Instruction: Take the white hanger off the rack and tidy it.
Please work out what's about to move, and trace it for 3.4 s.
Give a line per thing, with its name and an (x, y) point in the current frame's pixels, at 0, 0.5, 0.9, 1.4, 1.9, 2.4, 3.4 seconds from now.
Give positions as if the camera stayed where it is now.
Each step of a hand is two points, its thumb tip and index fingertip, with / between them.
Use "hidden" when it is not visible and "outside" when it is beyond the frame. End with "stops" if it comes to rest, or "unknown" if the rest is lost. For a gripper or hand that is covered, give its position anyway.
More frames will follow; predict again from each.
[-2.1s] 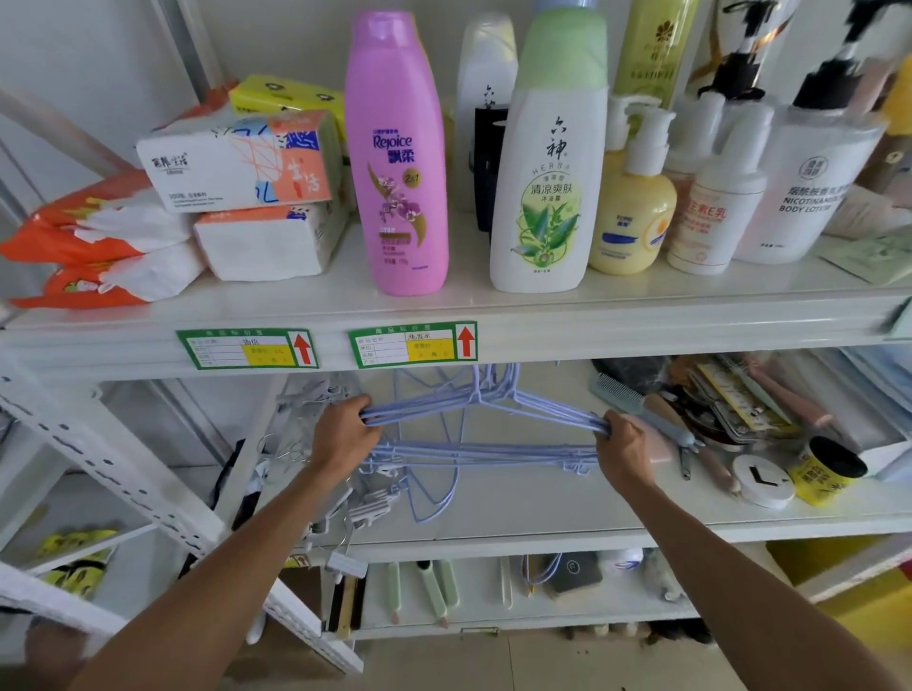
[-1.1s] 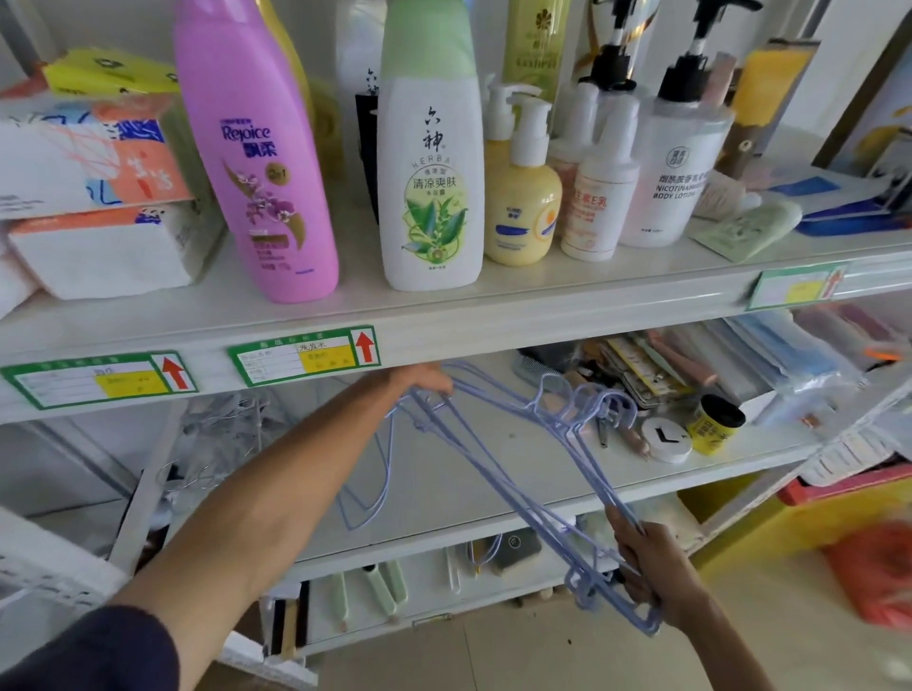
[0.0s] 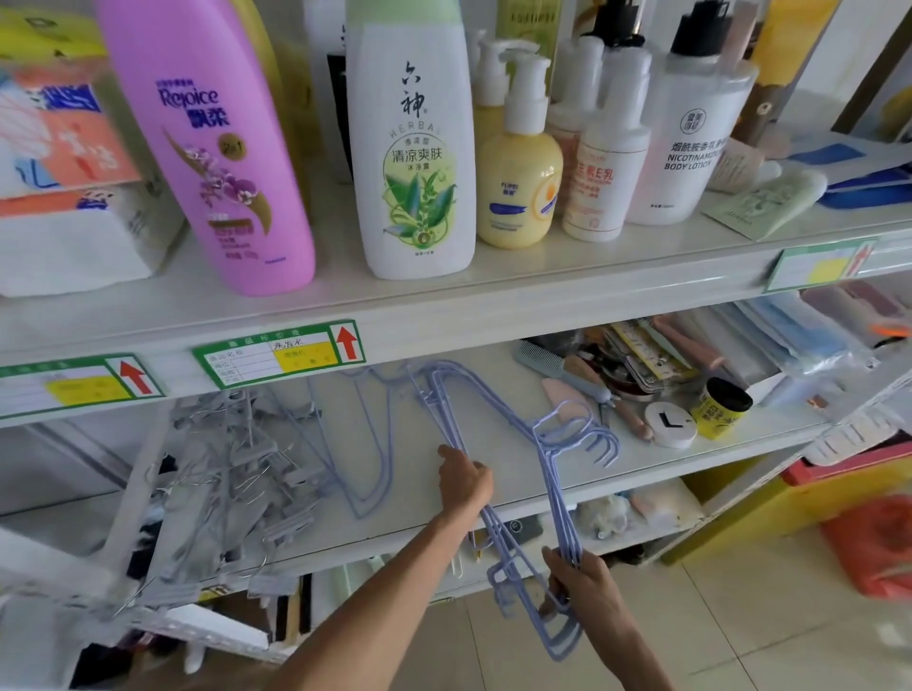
bunch of blue hangers: (513, 467) (524, 449) (521, 433) (514, 422) (512, 422) (500, 424) (500, 424)
single blue hanger: (413, 392) (413, 392) (413, 392) (413, 392) (384, 424) (352, 440) (465, 440)
left hand: (472, 466)/(437, 451) (480, 427)/(455, 402) (489, 431)/(459, 407) (492, 424)/(460, 399) (374, 464)/(360, 465) (331, 430)/(334, 441) (444, 451)/(449, 467)
right hand: (543, 554)/(556, 590) (549, 506)/(557, 524) (549, 462)/(545, 479) (552, 454)/(552, 447) (539, 454)/(566, 452) (392, 437)/(400, 462) (506, 438)/(493, 453)

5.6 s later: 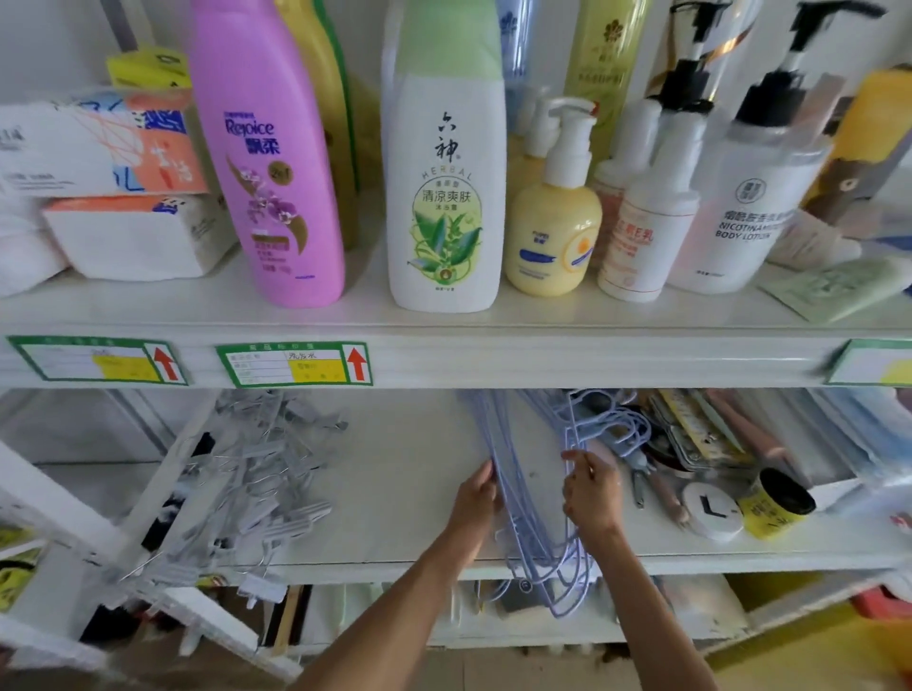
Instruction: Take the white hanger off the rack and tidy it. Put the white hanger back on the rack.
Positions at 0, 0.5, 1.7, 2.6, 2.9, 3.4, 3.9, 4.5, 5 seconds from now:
bunch of blue hangers: (539, 470) (545, 474) (499, 479) (507, 467) (496, 451) stops
left hand: (493, 482)/(505, 459) (530, 469)/(504, 455) (474, 471)/(453, 449) (481, 470)/(466, 477) (454, 488)/(430, 483) (192, 533)/(170, 521) (217, 527)/(209, 518) (244, 500)/(219, 488) (240, 522)/(219, 500)
right hand: (582, 462)/(561, 462) (570, 485)/(580, 483) (529, 485)/(533, 473) (530, 482)/(556, 482) (512, 491)/(538, 483) (265, 509)/(266, 509) (271, 514)/(294, 504) (300, 426)/(329, 403) (253, 451)/(271, 416)

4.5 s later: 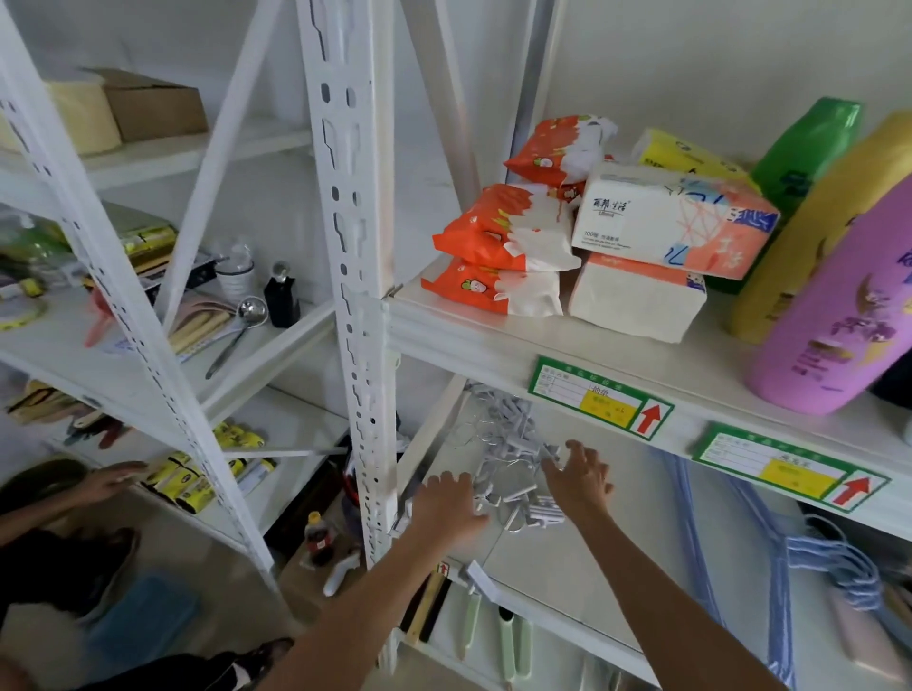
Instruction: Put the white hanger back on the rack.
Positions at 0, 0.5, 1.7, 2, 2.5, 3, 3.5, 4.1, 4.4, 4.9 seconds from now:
white clip hanger: hidden hidden (631, 506) (658, 521) (643, 473) (672, 480) (636, 517) (627, 532) (640, 532) (640, 532)
white clip hanger: hidden hidden (551, 475) (557, 489) (552, 469) (550, 471) (535, 440) (526, 431) (578, 463) (633, 549)
left hand: (485, 508)/(460, 485) (479, 528)/(462, 497) (486, 503)/(486, 490) (485, 497)/(484, 501) (490, 494)/(481, 499) (485, 491)/(476, 492) (476, 484)/(477, 488) (492, 445)/(487, 452) (551, 494)/(551, 508) (589, 569)/(599, 588)
right hand: (543, 458)/(566, 444) (488, 462)/(505, 434) (623, 561)/(626, 554) (637, 605)/(635, 596) (617, 490)/(622, 494) (640, 511)/(642, 510) (623, 594)/(616, 583) (595, 605)/(603, 584) (597, 548)/(597, 549) (596, 571)/(579, 572)

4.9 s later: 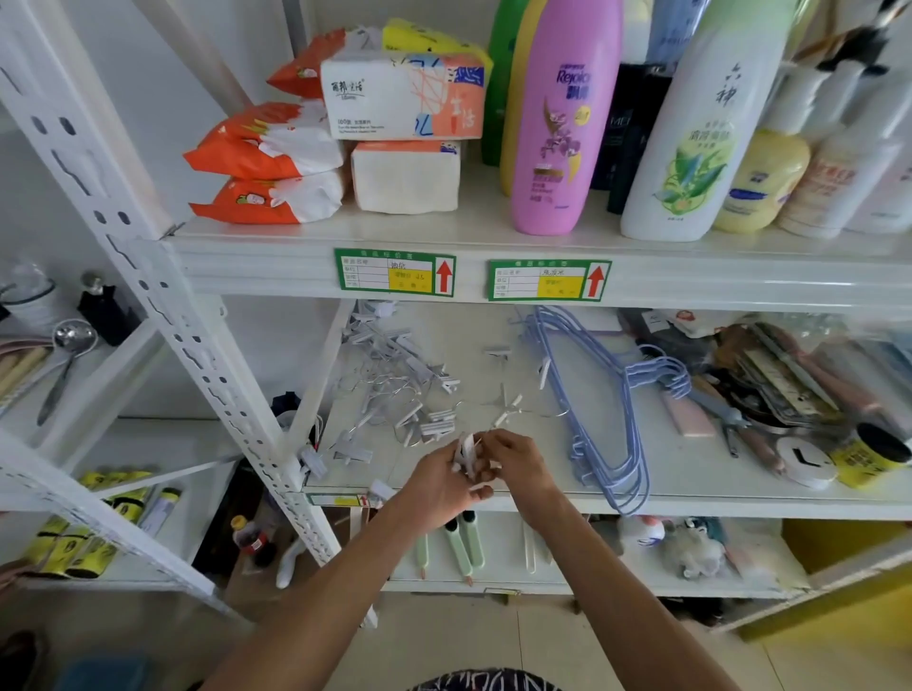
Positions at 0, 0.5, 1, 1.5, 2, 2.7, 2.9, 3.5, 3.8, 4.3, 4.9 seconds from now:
white clip hanger: (503, 393) (503, 393) (503, 393) (503, 393) (503, 393) (503, 393) (503, 393) (503, 393) (503, 393) (500, 386) (526, 387)
white clip hanger: (506, 412) (516, 399) (518, 398) (506, 383) (494, 387) (506, 389) (510, 377) (490, 393) (492, 390) (504, 388) (531, 389)
left hand: (474, 440)/(485, 451) (515, 450)/(512, 467) (488, 466)/(495, 448) (499, 470)/(507, 452) (484, 448)/(492, 446) (471, 394)/(465, 395) (477, 376)/(469, 353) (465, 346)/(471, 362) (443, 371)/(458, 381) (451, 406)/(454, 391) (447, 392)/(451, 391)
right hand: (485, 442)/(471, 449) (521, 432)/(512, 449) (498, 440)/(506, 436) (499, 456)/(509, 414) (512, 459)/(510, 419) (522, 440)/(517, 416) (539, 413)/(525, 406) (564, 336)/(551, 350) (472, 421)/(482, 423) (501, 425)/(519, 427) (512, 420)/(546, 417)

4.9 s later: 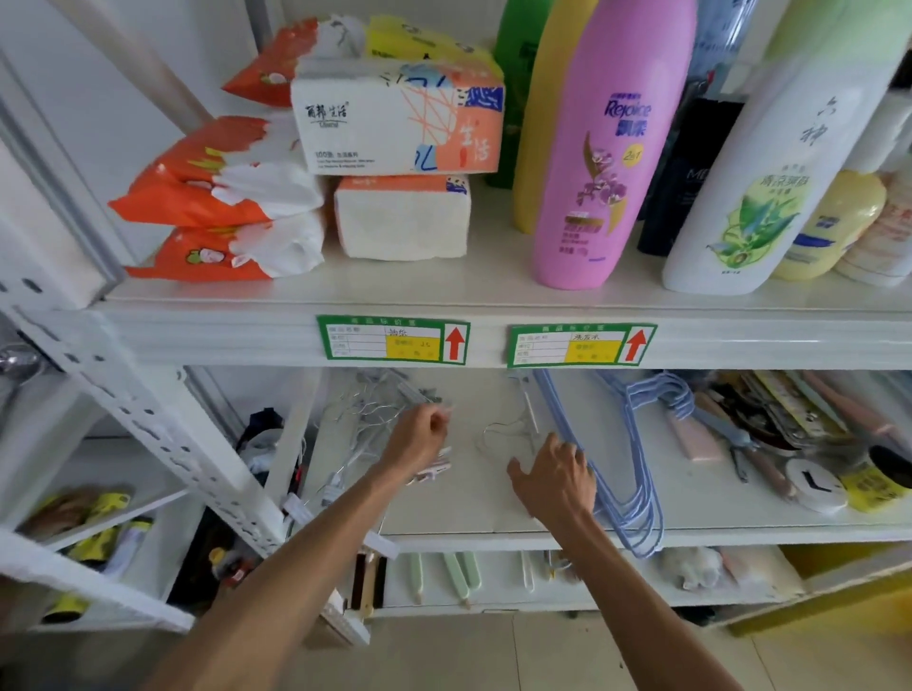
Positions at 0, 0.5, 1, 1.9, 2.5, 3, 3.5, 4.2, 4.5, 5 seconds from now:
white clip hanger: hidden (359, 456) (379, 441) (383, 449) (380, 456) (376, 461) (383, 470) (386, 478) (386, 474) (396, 469)
left hand: (442, 425)/(446, 423) (340, 476)/(335, 478) (330, 451)/(327, 459) (341, 466)/(345, 476) (348, 473)/(360, 483) (341, 487)/(354, 493) (330, 499)/(321, 524) (339, 498)/(350, 512) (335, 496)/(340, 505) (314, 447)/(338, 444)
right hand: (514, 457)/(549, 450) (416, 479)/(427, 478) (388, 500)/(400, 513) (416, 425)/(413, 433) (388, 451)/(403, 457) (396, 468)/(412, 461) (424, 459)/(439, 458) (420, 454)/(428, 459) (423, 433)/(432, 438) (439, 427)/(445, 439)

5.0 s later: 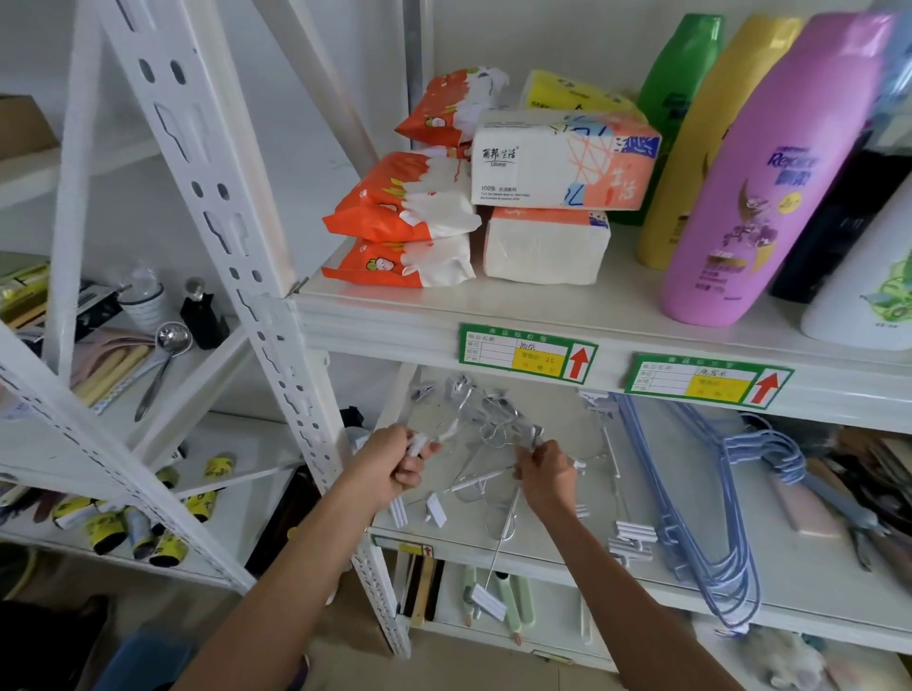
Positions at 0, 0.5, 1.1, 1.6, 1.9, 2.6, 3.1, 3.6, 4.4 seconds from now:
white clip hanger: hidden (494, 408) (550, 406) (610, 443) (647, 468) (710, 493) (675, 479) (675, 473) (654, 450)
white clip hanger: (477, 480) (477, 480) (500, 472) (511, 473) (506, 474) (496, 477) (496, 477) (496, 477) hidden
left hand: (411, 444)/(432, 445) (424, 454)/(436, 451) (460, 484)/(456, 485) (475, 486)/(472, 490) (597, 469)/(596, 484) (704, 571)/(718, 549) (670, 538)/(670, 541) (690, 528)/(696, 538) (540, 479)/(536, 428)
right hand: (522, 447)/(527, 459) (501, 423)/(505, 428) (565, 443)/(568, 455) (620, 497)/(619, 510) (657, 530)/(648, 545) (706, 600)/(687, 593) (674, 556)/(691, 573) (663, 552)/(666, 557) (640, 511)/(650, 533)

